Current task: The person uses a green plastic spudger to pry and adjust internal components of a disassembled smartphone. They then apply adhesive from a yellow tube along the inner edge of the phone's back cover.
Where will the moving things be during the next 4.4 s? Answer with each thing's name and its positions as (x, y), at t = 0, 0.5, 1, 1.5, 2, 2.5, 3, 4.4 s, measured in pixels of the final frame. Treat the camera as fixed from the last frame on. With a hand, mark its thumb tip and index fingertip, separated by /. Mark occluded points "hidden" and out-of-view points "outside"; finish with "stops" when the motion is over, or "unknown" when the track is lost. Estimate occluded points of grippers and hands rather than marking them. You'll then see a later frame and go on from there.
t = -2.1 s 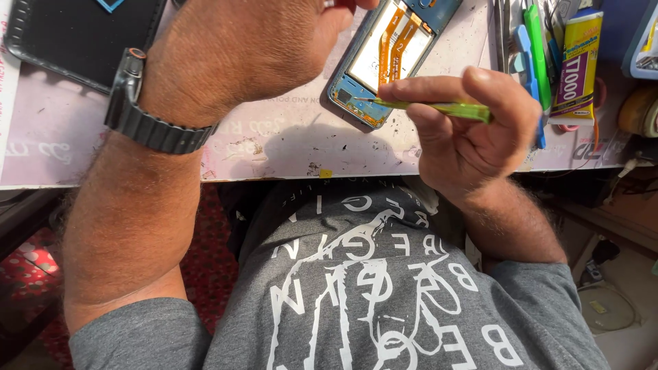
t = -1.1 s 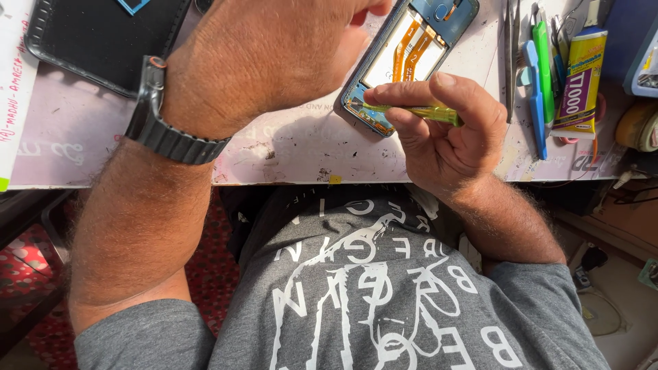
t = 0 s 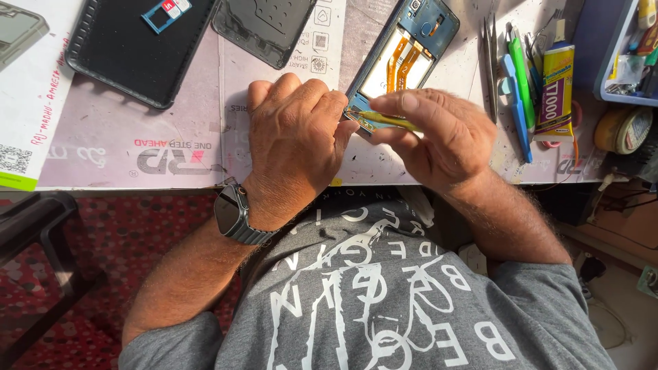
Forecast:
yellow-green pointed pry tool: (389, 120) (385, 119) (381, 116) (374, 114) (368, 112) (372, 111) (369, 113) (370, 119)
right hand: (373, 132)/(398, 98) (373, 125)/(389, 96) (375, 123)/(384, 95) (368, 124)/(378, 90) (372, 120)/(379, 88) (367, 117)/(374, 87) (366, 124)/(376, 94) (365, 124)/(371, 93)

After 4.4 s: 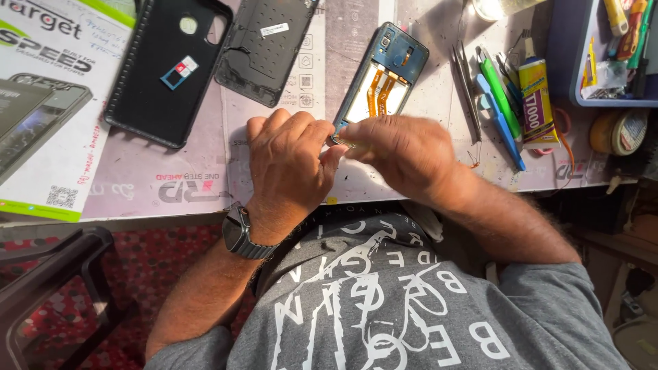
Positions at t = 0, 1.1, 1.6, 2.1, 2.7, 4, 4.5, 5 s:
yellow-green pointed pry tool: (355, 146) outside (352, 37) (383, 77) (385, 92) (403, 121) (390, 127) (383, 121)
left hand: (351, 145)/(329, 135) (357, 156)/(329, 179) (314, 125)/(293, 106) (328, 126)/(320, 113) (330, 128)/(320, 127) (337, 138)/(319, 120) (342, 153)/(325, 131) (341, 156)/(325, 128)
right hand: (352, 150)/(352, 124) outside (348, 39)/outside (389, 76)/(402, 16) (384, 95)/(407, 38) (397, 124)/(425, 81) (372, 132)/(386, 100) (376, 124)/(393, 89)

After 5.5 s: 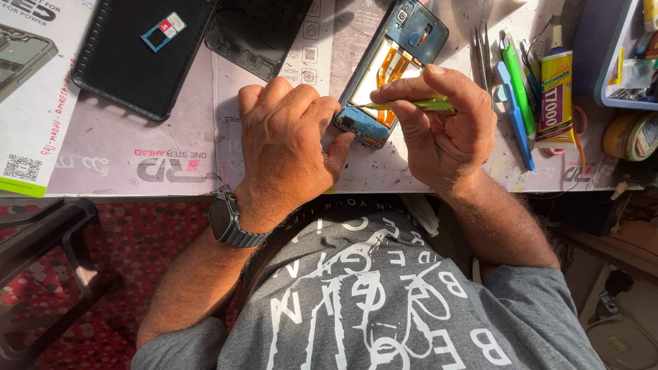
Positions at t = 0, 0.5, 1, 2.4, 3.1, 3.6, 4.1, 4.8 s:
yellow-green pointed pry tool: (409, 105) (405, 108) (404, 111) (374, 109) (380, 107) (385, 105) (391, 103) (397, 97)
left hand: (349, 139)/(335, 111) (351, 137)/(333, 115) (351, 137)/(334, 114) (364, 131)/(336, 107) stops
right hand: (400, 109)/(429, 68) (391, 113)/(416, 75) (389, 112)/(412, 79) (381, 109)/(382, 83) (379, 105)/(387, 73) (377, 107)/(386, 74) (375, 106)/(387, 72) (374, 98)/(387, 61)

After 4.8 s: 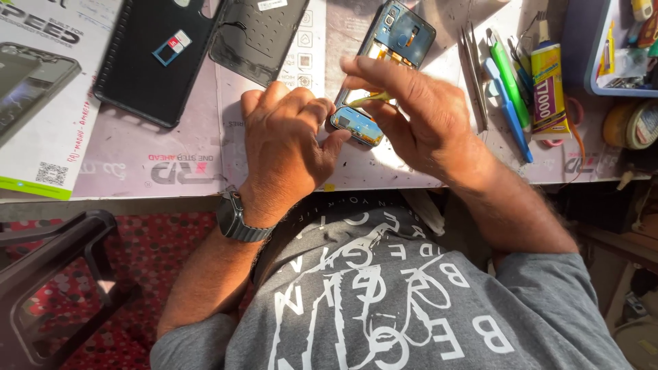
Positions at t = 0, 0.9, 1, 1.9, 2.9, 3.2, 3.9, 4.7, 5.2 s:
yellow-green pointed pry tool: (378, 98) (384, 105) (385, 105) (480, 87) hidden hidden hidden hidden hidden
left hand: (351, 132)/(328, 114) (362, 124)/(332, 108) (363, 126)/(334, 108) outside (409, 17)/outside (396, 2)/outside outside outside outside
right hand: (358, 100)/(364, 66) (365, 106)/(363, 82) (384, 112)/(391, 96) outside outside outside outside outside outside

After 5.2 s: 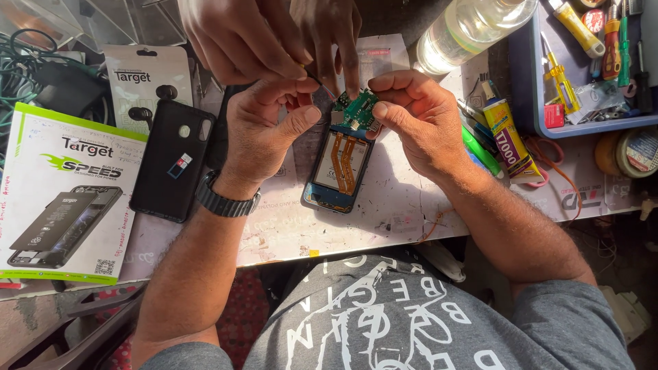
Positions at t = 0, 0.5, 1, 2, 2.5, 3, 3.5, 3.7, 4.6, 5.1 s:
small green circuit board: (359, 109) (352, 117) (348, 120) (355, 108) (352, 70) outside hidden hidden hidden hidden
left hand: (318, 118)/(313, 88) (322, 123)/(321, 102) (324, 129)/(323, 111) (329, 139)/(331, 124) (313, 105)/(308, 94) (231, 41)/(225, 41) (212, 111)/(193, 101) (234, 142)/(214, 126) (261, 109)/(227, 74) (241, 89)/(230, 80)
right hand: (379, 107)/(375, 85) (375, 115)/(370, 94) (371, 121)/(365, 100) (369, 113)/(372, 107) (372, 77)/(378, 59) outside (358, 136)/(358, 123) (340, 190)/(330, 167) (302, 271)/(229, 274) (229, 337)/(113, 340)

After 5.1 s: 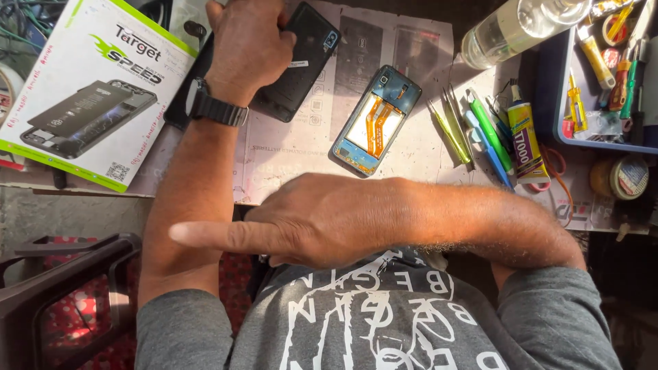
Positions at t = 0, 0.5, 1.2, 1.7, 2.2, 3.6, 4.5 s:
dark phone back cover: (299, 64) (299, 64) (299, 64) (298, 66) hidden (352, 80) (355, 67)
right hand: (265, 263)/(188, 220) (232, 292)/(160, 328) (347, 67)/(355, 39) (394, 134)/(394, 97) (467, 144)/(476, 121) (465, 147)/(472, 137) (481, 138)/(489, 134)

